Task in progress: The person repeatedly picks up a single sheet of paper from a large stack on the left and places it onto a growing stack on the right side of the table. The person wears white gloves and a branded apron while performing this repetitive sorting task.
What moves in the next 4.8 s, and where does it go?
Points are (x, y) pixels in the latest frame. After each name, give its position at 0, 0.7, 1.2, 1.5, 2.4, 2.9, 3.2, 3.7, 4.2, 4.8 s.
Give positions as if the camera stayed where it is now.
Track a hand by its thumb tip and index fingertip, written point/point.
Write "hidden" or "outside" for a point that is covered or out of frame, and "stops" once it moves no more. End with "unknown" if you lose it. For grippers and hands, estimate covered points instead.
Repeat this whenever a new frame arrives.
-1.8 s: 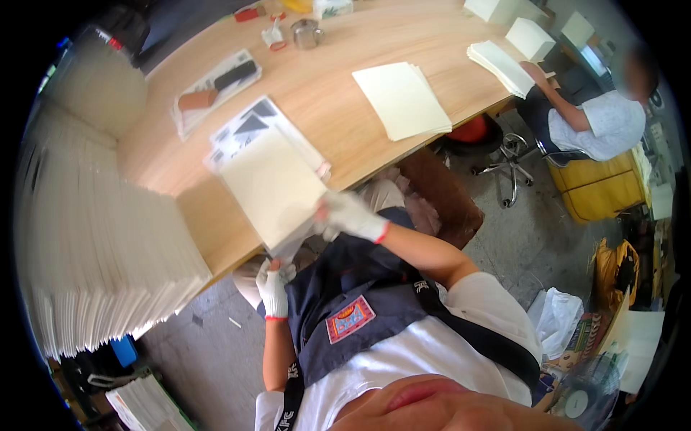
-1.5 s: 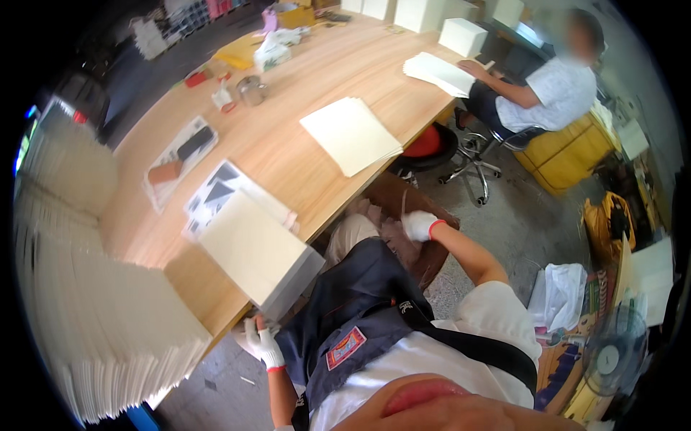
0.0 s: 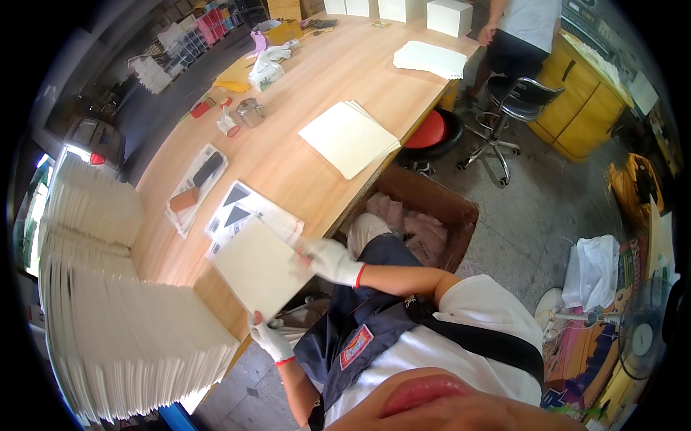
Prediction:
cream paper in clear plastic bag: (262, 267) (66, 335) (58, 359) hidden hidden hidden hidden hidden hidden hidden
bundle of cream paper sheets: (348, 139) hidden hidden hidden (351, 164) (344, 174) (327, 248) (327, 263) (320, 252) (268, 221)
printed clear plastic bag: (238, 213) (238, 213) (238, 213) (262, 241) (248, 229) (251, 228) (244, 226) (247, 237) (241, 237) (209, 237)
right hand: (305, 266)/(304, 257) (101, 247)/(111, 256) (63, 302)/(73, 307) (271, 227)/(268, 231) (368, 189)/(364, 197) (385, 181)/(377, 176) (377, 224)/(361, 223) (374, 233)/(359, 233) (370, 227)/(357, 226) (294, 188)/(304, 192)

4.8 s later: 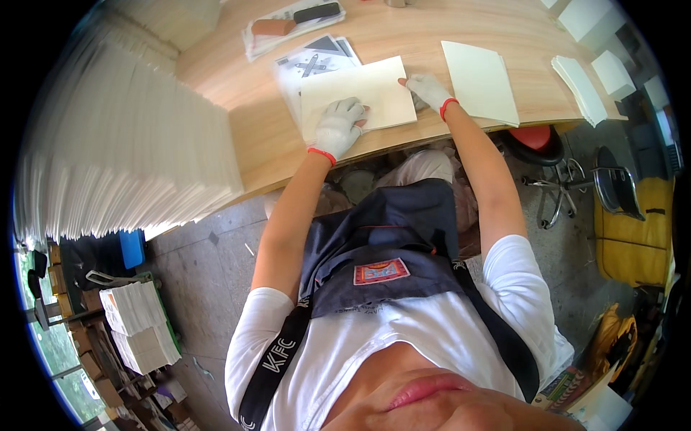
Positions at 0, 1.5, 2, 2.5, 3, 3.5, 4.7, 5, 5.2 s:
bundle of cream paper sheets: (357, 95) (351, 91) (352, 91) (356, 91) (366, 83) (390, 112) (396, 168) (400, 143) (397, 139)
printed clear plastic bag: (308, 70) (308, 70) (308, 70) (308, 70) (308, 70) (308, 70) (331, 88) (327, 85) (335, 78)
left hand: (360, 121)/(364, 110) (380, 111)/(382, 99) (380, 112)/(381, 100) (372, 101)/(374, 97) (304, 87)/(296, 77) (328, 115)/(326, 98) (322, 120)/(330, 111) (312, 118)/(321, 108) (316, 119)/(329, 105)
right hand: (401, 84)/(406, 94) (412, 82)/(405, 90) (411, 83)/(406, 87) (399, 65)/(399, 78) (433, 74)/(425, 57) (457, 128)/(454, 117) (457, 170)/(443, 155) (450, 166)/(443, 151) (446, 167)/(442, 153)

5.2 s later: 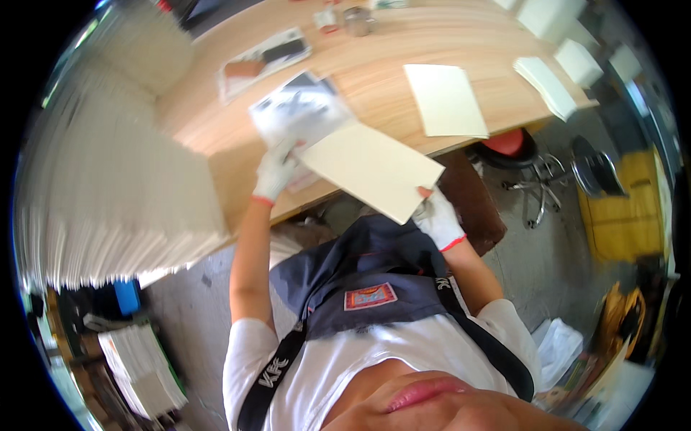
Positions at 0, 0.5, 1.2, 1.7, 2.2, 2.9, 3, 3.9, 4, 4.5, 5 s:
bundle of cream paper sheets: (370, 169) (361, 183) (321, 158) (316, 158) (319, 164) (313, 175) (314, 175) hidden hidden hidden hidden
printed clear plastic bag: (302, 121) (317, 127) (311, 157) (301, 171) (308, 177) (305, 180) (307, 180) hidden hidden hidden hidden
left hand: (291, 159)/(302, 144) (302, 184)/(283, 168) (353, 220)/(355, 212) (315, 227)/(322, 227) (307, 236)/(307, 235) (296, 222)/(295, 230) (283, 224)/(287, 228) unknown
right hand: (421, 189)/(415, 176) (406, 208)/(399, 195) (367, 194)/(353, 192) (328, 229)/(331, 222) (464, 205)/(469, 201) (372, 183)/(382, 184) (391, 182)/(403, 189) (63, 108)/(77, 119) unknown

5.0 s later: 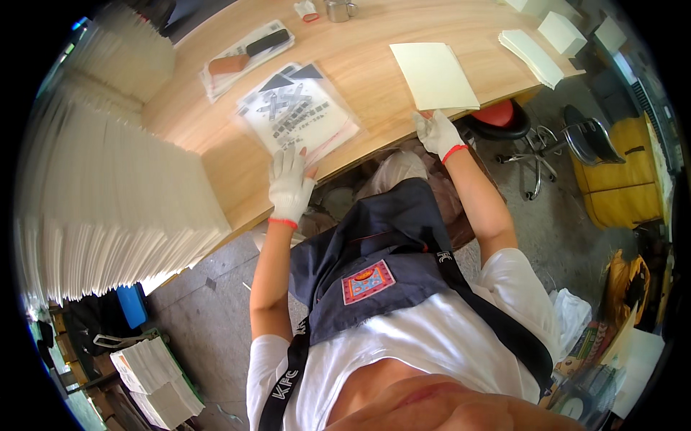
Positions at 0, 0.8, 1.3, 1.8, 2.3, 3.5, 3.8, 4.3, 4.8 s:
bundle of cream paper sheets: (434, 77) (379, 153) (362, 154) (359, 163) (336, 164) (310, 153) (303, 152) (307, 162) (188, 110)
printed clear plastic bag: (299, 116) (287, 124) (293, 115) (293, 129) (321, 149) (315, 159) (309, 158) (308, 161) (198, 102)
left hand: (308, 171)/(303, 152) (287, 166)/(290, 152) (284, 161)/(291, 146) (307, 172)/(287, 163) (364, 200)/(363, 194) (301, 227)/(299, 220) (313, 214)/(308, 215) (287, 212)/(292, 217) (167, 231)/(151, 225)
right hand: (430, 106)/(419, 111) (444, 145)/(428, 135) (408, 176)/(399, 166) (406, 193)/(398, 189) (375, 198)/(369, 196) (455, 176)/(457, 173) (377, 176)/(368, 167) (379, 169)/(380, 180) (290, 110)/(291, 136)

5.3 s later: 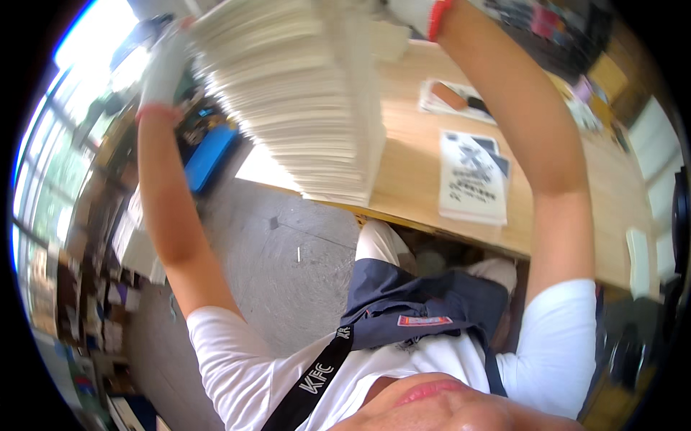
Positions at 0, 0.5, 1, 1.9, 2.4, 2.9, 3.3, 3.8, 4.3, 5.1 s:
bundle of cream paper sheets: (570, 224) (571, 223) (565, 233) (491, 262) (502, 250) (494, 255) (504, 249) (497, 249) (495, 246) (476, 223)
printed clear plastic bag: (474, 179) (474, 179) (484, 179) (490, 182) (490, 175) (488, 175) (487, 176) (489, 176) (480, 169) (474, 203)
left hand: (172, 48)/(169, 29) (369, 228)/(376, 213) (452, 219)/(458, 203) (438, 208)/(444, 201) (450, 202)/(455, 197) (453, 193)/(456, 191) (450, 192)/(456, 189) (444, 199)/(455, 198) (449, 209)/(460, 200) (466, 261)/(470, 257)
right hand: outside/(313, 1) (552, 233)/(563, 231) (570, 272)/(565, 274) (516, 281)/(510, 273) (522, 289)/(520, 277) (518, 290)/(514, 279) (522, 292)/(520, 279) (517, 291)/(515, 279) (512, 286)/(510, 276) (491, 269)/(484, 262)

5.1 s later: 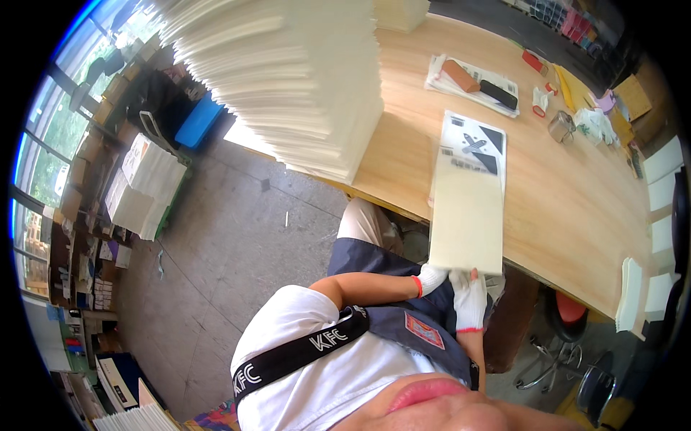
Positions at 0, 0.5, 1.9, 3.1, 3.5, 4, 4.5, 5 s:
bundle of cream paper sheets: (468, 220) (459, 192) (445, 203) outside outside hidden hidden hidden
printed clear plastic bag: (469, 199) (459, 198) (445, 203) outside outside hidden hidden hidden
left hand: (452, 256)/(458, 252) (419, 243)/(421, 246) (399, 221)/(392, 226) outside outside (196, 116)/(163, 101) (505, 270)/(527, 261) (546, 290)/(568, 276)
right hand: (476, 271)/(471, 261) (447, 255)/(441, 252) (469, 245)/(473, 249) outside outside (516, 91)/(505, 83) (561, 281)/(562, 280) (604, 320)/(601, 321)

